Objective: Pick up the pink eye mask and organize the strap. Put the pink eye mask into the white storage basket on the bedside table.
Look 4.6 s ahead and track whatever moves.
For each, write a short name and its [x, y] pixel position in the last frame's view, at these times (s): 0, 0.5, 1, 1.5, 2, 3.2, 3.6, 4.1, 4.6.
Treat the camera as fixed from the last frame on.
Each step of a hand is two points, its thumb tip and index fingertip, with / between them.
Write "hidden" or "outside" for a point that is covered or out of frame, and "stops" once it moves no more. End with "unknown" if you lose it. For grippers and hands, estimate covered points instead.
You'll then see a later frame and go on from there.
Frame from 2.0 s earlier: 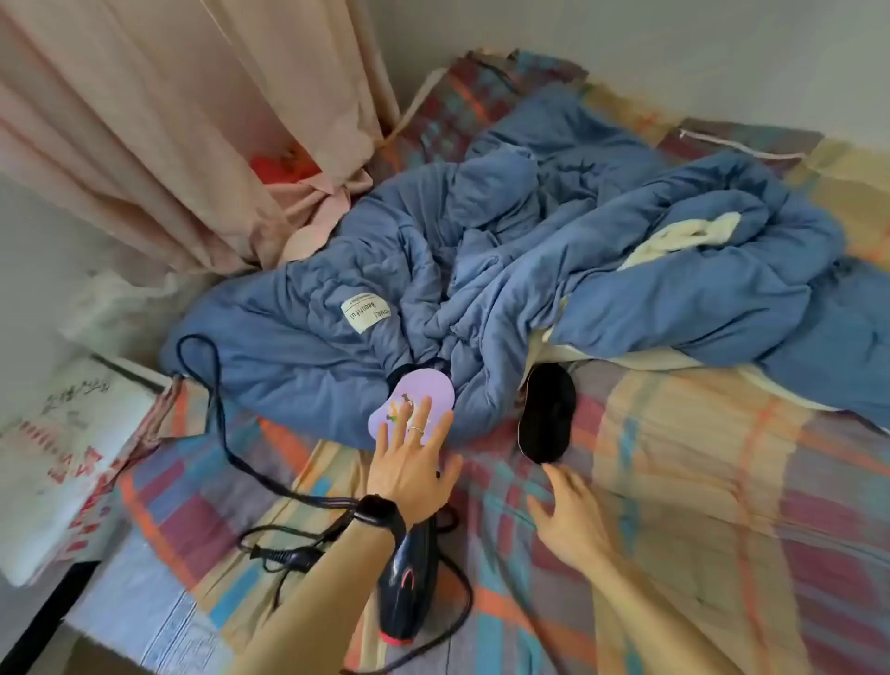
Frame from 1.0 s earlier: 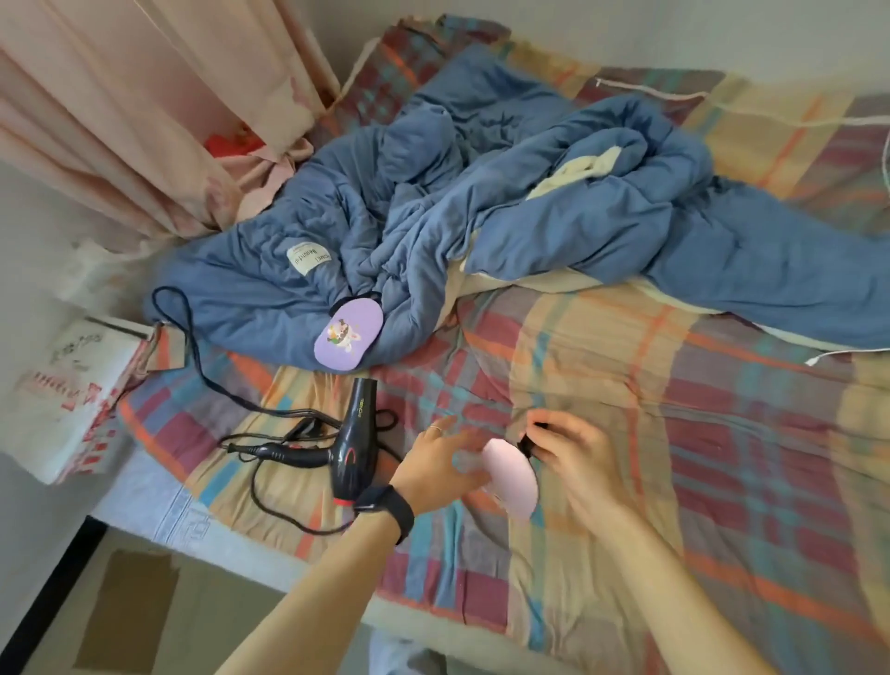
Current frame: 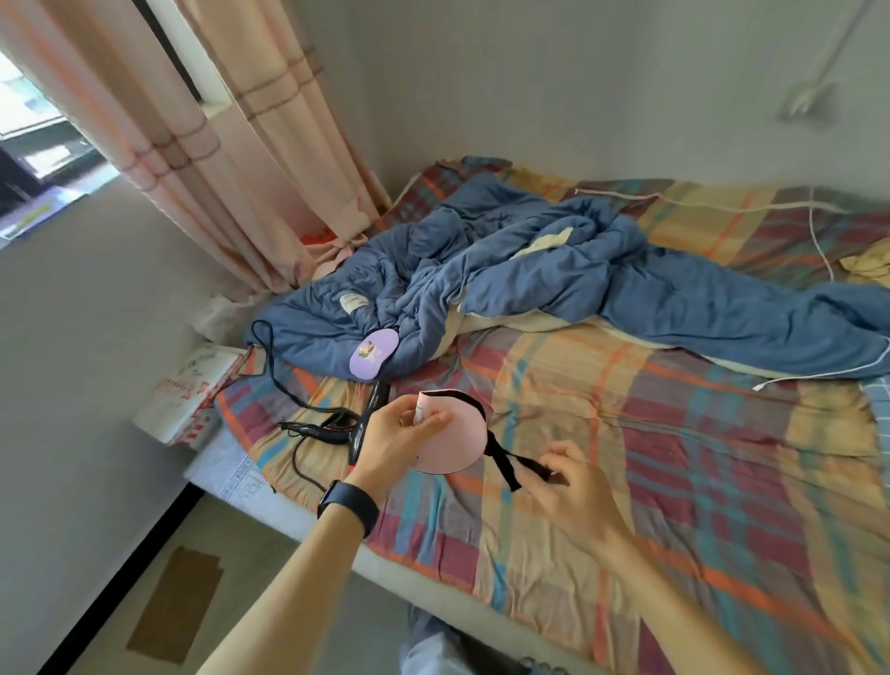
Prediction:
pink eye mask with black lining: [448, 431] [445, 451] [417, 446] [424, 480] [474, 509] [523, 478] [578, 596] outside outside
left hand: [450, 413]/[439, 406] [435, 452]/[443, 420] [398, 429]/[398, 422] [443, 457]/[441, 433] [463, 492]/[466, 471] [497, 459]/[495, 450] [548, 550]/[560, 550] outside outside
right hand: [519, 471]/[526, 490] [549, 407]/[552, 430] [570, 435]/[573, 427] [430, 439]/[431, 434] [461, 456]/[496, 485] [554, 488]/[563, 499] [622, 617]/[619, 602] outside outside

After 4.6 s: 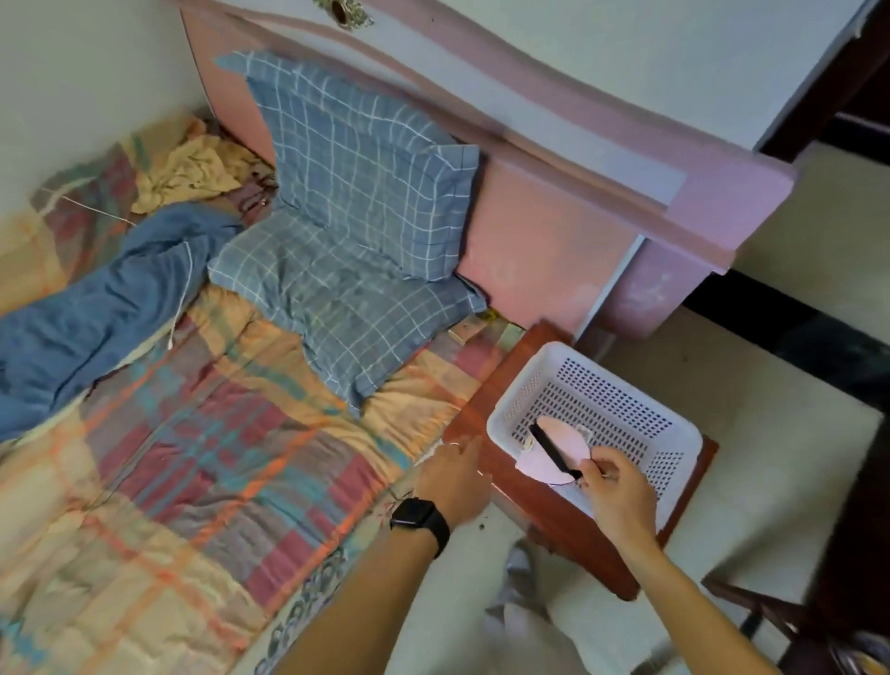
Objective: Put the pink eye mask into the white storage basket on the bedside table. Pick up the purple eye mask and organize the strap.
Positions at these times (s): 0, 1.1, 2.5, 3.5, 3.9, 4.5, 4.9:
pink eye mask with black lining: [552, 451] [552, 400] hidden hidden hidden hidden hidden
left hand: [486, 471]/[481, 436] [497, 436]/[487, 400] unknown
right hand: [585, 462]/[582, 461] [557, 415]/[564, 409] outside outside outside outside outside

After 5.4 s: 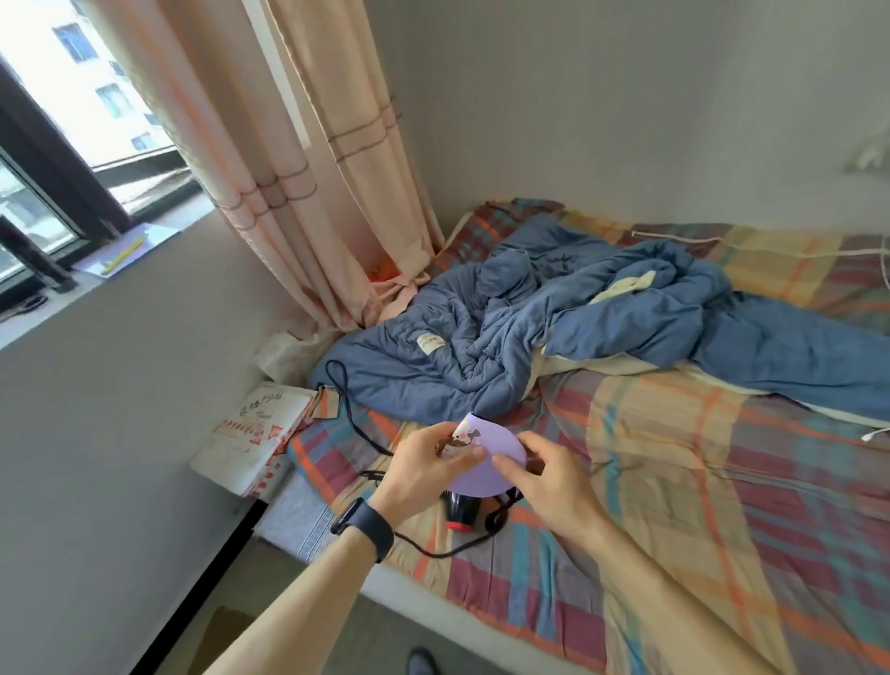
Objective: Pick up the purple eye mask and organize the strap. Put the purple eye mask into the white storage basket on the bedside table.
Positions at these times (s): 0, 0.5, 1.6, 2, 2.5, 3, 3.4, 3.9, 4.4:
purple eye mask: [483, 457] [416, 418] [481, 440] [531, 487] outside outside hidden hidden outside
left hand: [486, 447]/[474, 446] [415, 410]/[411, 415] [477, 428]/[475, 413] [523, 477]/[523, 462] outside outside unknown
right hand: [495, 457]/[503, 462] [560, 442]/[580, 477] [531, 455]/[545, 489] [557, 511]/[581, 531] outside outside unknown

